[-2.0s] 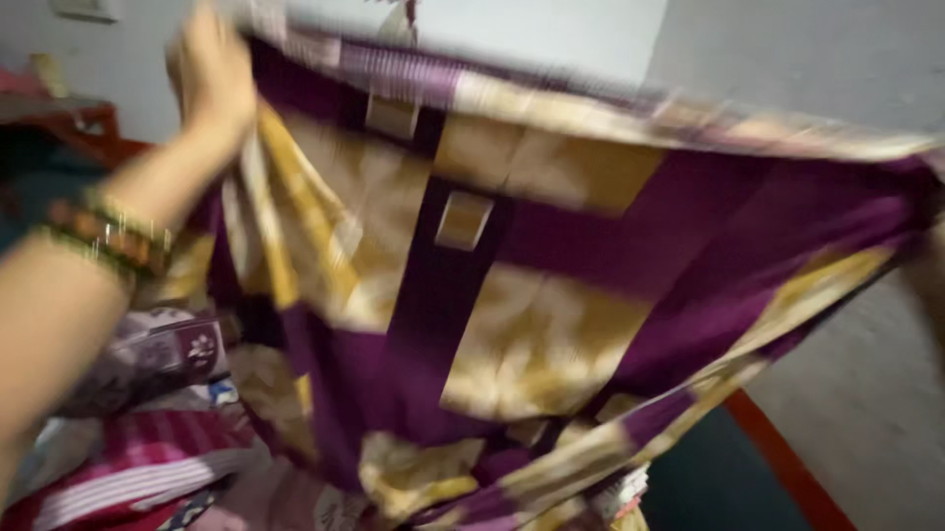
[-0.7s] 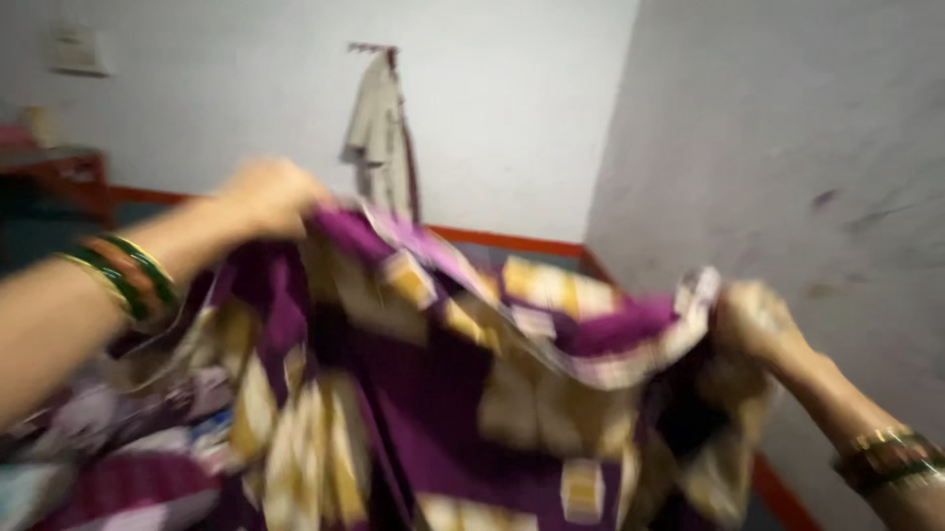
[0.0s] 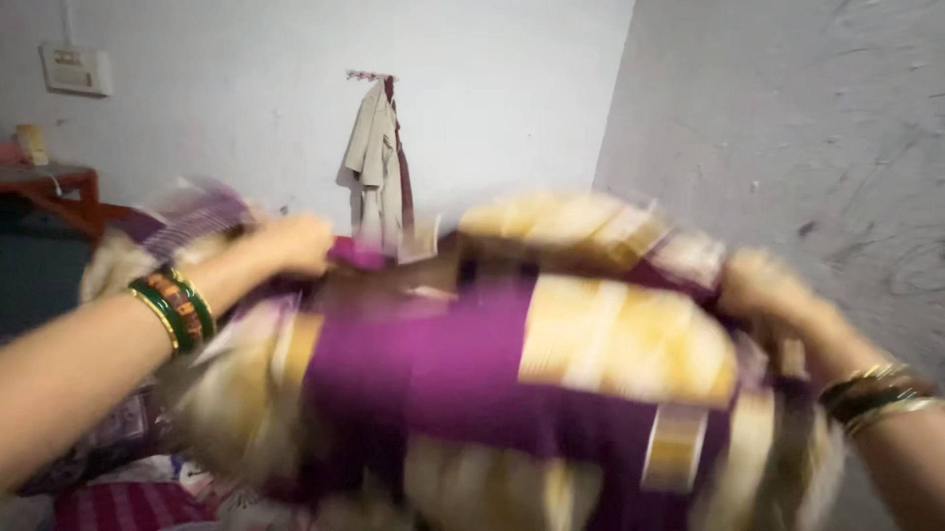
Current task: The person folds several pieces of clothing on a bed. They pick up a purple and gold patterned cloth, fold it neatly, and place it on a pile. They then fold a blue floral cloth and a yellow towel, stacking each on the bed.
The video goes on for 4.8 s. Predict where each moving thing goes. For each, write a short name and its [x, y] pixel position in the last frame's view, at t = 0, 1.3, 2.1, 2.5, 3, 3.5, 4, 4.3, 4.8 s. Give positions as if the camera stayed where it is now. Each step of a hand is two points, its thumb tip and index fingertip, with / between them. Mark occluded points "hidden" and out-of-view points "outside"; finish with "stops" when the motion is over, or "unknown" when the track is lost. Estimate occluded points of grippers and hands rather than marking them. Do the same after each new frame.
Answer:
purple and gold patterned cloth: [487, 376] [460, 412] [522, 469] [509, 464] [544, 435] [519, 401] [519, 433] [494, 451] [476, 444]
left hand: [315, 198]/[310, 191] [261, 323]/[278, 308] [539, 418]/[525, 351] [522, 366]/[520, 329] [481, 412]/[483, 397] [294, 404]/[292, 393] [282, 407]/[289, 408] [420, 318]/[428, 325] [450, 307]/[462, 294]
right hand: [747, 240]/[758, 236] [715, 285]/[704, 288] [544, 386]/[538, 385] [557, 373]/[545, 357] [635, 258]/[623, 254] [760, 193]/[754, 184] [760, 203]/[746, 192] [638, 237]/[651, 233] [541, 356]/[523, 352]

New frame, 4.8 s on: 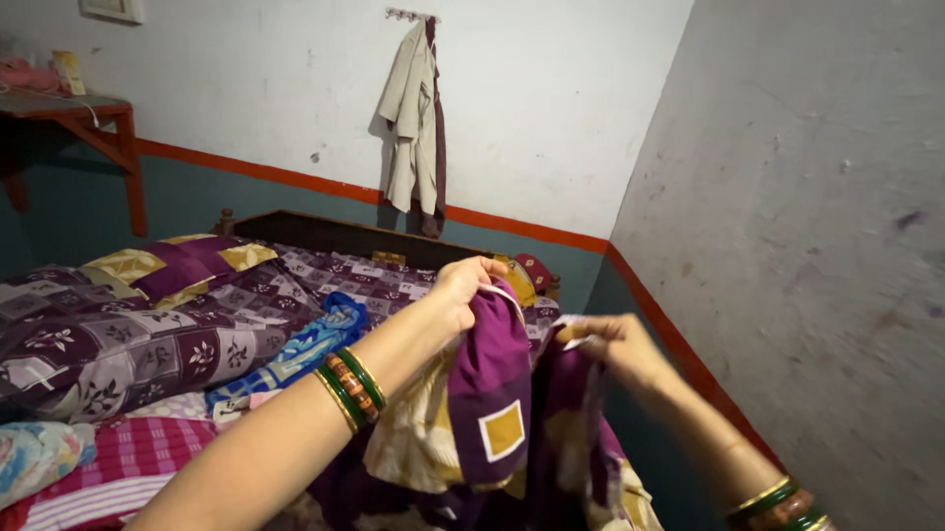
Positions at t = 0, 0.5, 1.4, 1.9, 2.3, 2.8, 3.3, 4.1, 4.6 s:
purple and gold patterned cloth: [502, 428] [474, 424] [458, 428] [465, 429] [501, 424] [541, 338] [569, 264] [597, 353] [567, 188]
left hand: [488, 283]/[502, 272] [476, 279]/[484, 269] [428, 277]/[433, 263] [425, 281]/[425, 271] [445, 299]/[449, 304] [459, 277]/[477, 243] [419, 317]/[444, 295] [351, 254]/[361, 238] outside
right hand: [580, 347]/[561, 340] [510, 418]/[502, 398] [481, 469]/[482, 465] [506, 403]/[482, 400] [586, 340]/[580, 329] [660, 126]/[649, 119] outside [903, 149]/[888, 138] outside

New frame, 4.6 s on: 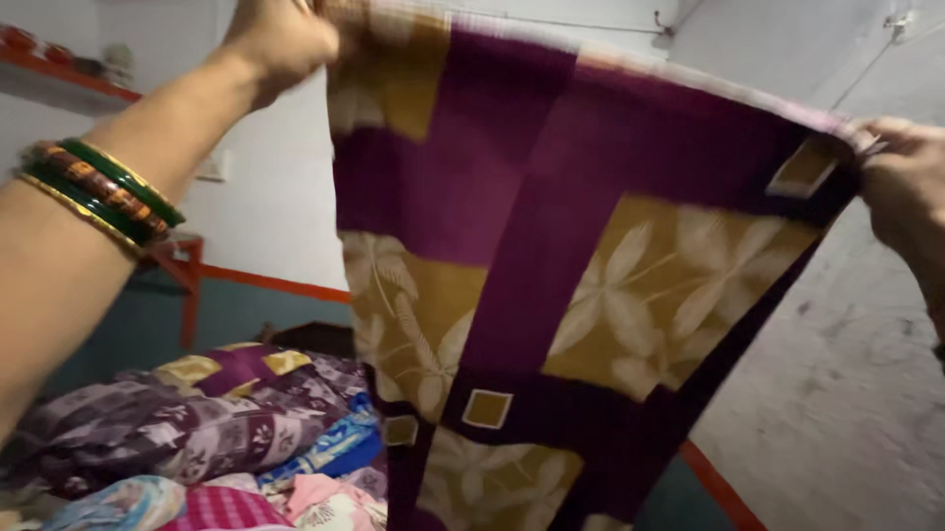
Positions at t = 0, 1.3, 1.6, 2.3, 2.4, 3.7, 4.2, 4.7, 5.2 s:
purple and gold patterned cloth: [546, 280] [508, 305] [477, 406] outside outside outside outside [422, 527] [442, 455]
left hand: [338, 58]/[345, 59] [346, 104]/[340, 101] [241, 226]/[239, 220] outside outside outside outside [328, 486]/[344, 482] [335, 413]/[344, 407]
right hand: [826, 146]/[815, 161] [780, 130]/[776, 120] [757, 314]/[733, 316] outside outside outside outside [518, 504]/[508, 505] [547, 453]/[543, 445]

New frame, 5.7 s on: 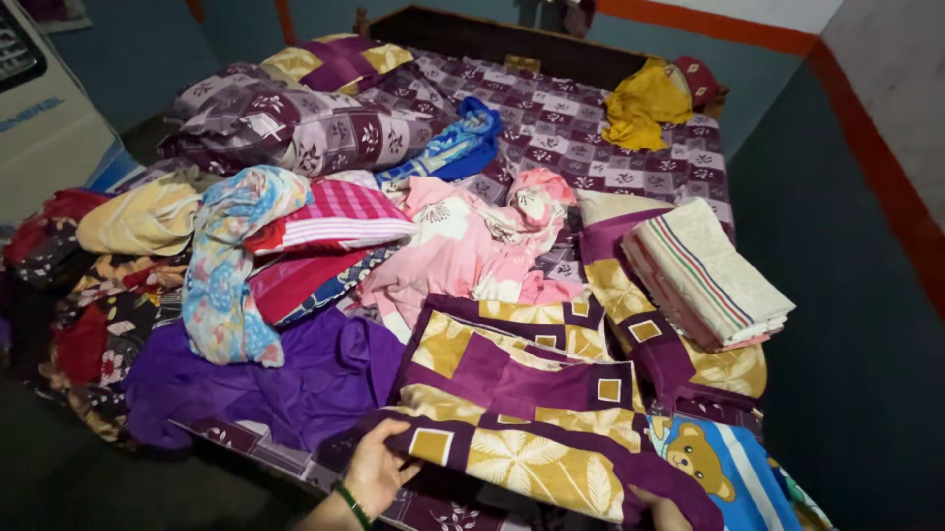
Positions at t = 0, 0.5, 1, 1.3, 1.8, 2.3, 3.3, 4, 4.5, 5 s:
purple and gold patterned cloth: [524, 413] [511, 372] [512, 362] [517, 364] [515, 367] [514, 342] [513, 344] [513, 336] [517, 366] [517, 368]
left hand: [403, 421]/[414, 420] [430, 285]/[434, 288] [442, 342]/[432, 337] [419, 368]/[397, 363] [397, 395]/[391, 400] [487, 331]/[484, 312] [489, 380]/[482, 346] [456, 343]/[457, 343] [449, 286]/[458, 278] [458, 410]/[457, 370]
right hand: [628, 468]/[624, 468] [618, 328]/[611, 325] [594, 393]/[604, 392] [620, 420]/[640, 414] [638, 420]/[645, 424] [514, 337]/[517, 323] [536, 364]/[550, 344] [593, 372]/[583, 358] [579, 318]/[578, 307] [577, 419]/[576, 384]

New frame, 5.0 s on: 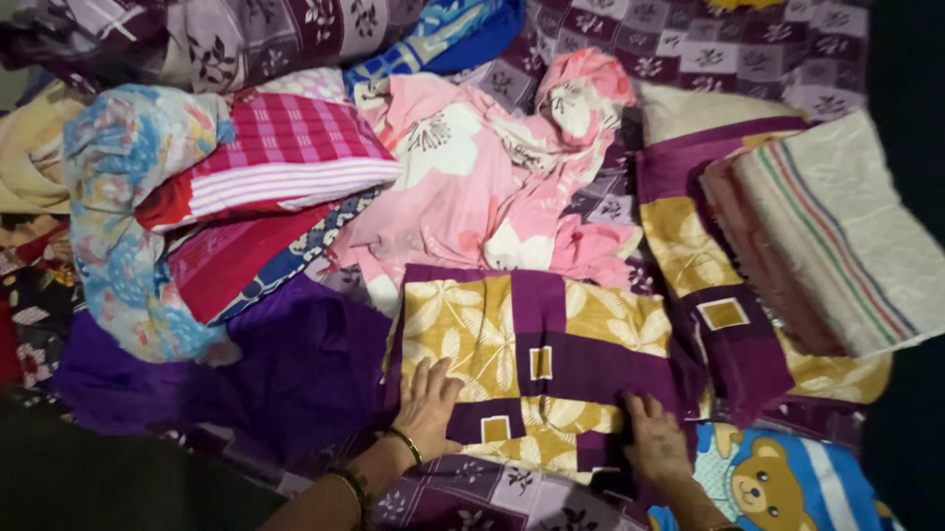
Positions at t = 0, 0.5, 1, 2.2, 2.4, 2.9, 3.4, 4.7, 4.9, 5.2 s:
purple and gold patterned cloth: [543, 372] [539, 374] [543, 367] [553, 369] [553, 371] [619, 387] [647, 387] [579, 390] [571, 391] [564, 394]
left hand: [457, 445]/[456, 383] [419, 404]/[422, 404] [416, 353]/[401, 349] [432, 385]/[427, 383] [449, 387]/[451, 368] [649, 451]/[658, 427] [617, 340]/[580, 323] [552, 322]/[532, 304] [545, 320]/[525, 309] [542, 327]/[502, 319]
right hand: [625, 441]/[627, 390] [646, 431]/[638, 419] [612, 373]/[632, 339] [530, 404]/[538, 343] [522, 389]/[535, 341] [661, 407]/[667, 383] [673, 368]/[716, 336] [581, 382]/[603, 355] [601, 410]/[629, 391] [618, 430]/[635, 443]

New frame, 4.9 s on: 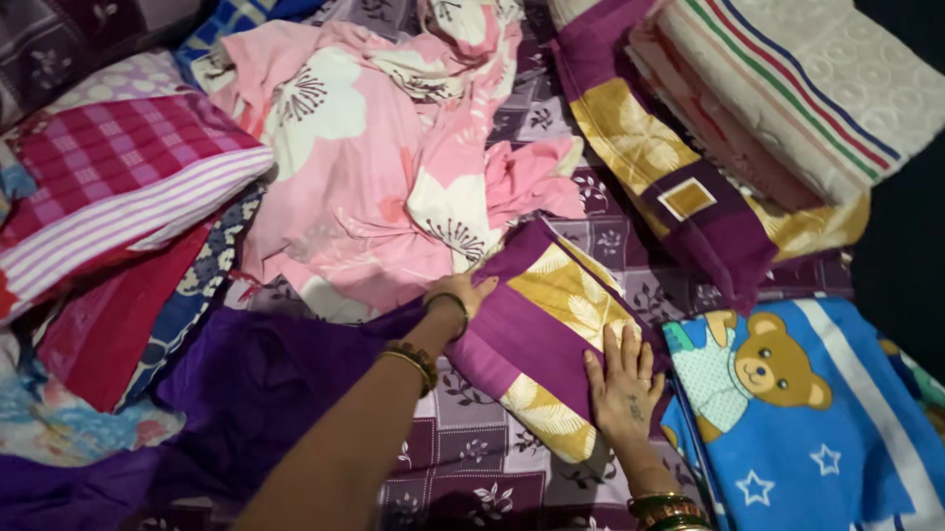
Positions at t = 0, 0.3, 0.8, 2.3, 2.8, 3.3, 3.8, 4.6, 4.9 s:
purple and gold patterned cloth: [549, 339] [543, 344] [545, 348] [852, 449] [819, 432] [835, 435] [835, 435] hidden hidden
left hand: [499, 281]/[475, 274] [498, 291]/[454, 292] [503, 303]/[478, 295] [901, 389]/[881, 325] [898, 400]/[900, 341] [881, 356]/[866, 286] [840, 514]/[766, 306] [66, 358]/outside outside
right hand: [584, 361]/[607, 330] [606, 376]/[626, 379] [607, 389]/[592, 392] outside outside outside outside outside/[560, 324] [105, 413]/[225, 256]

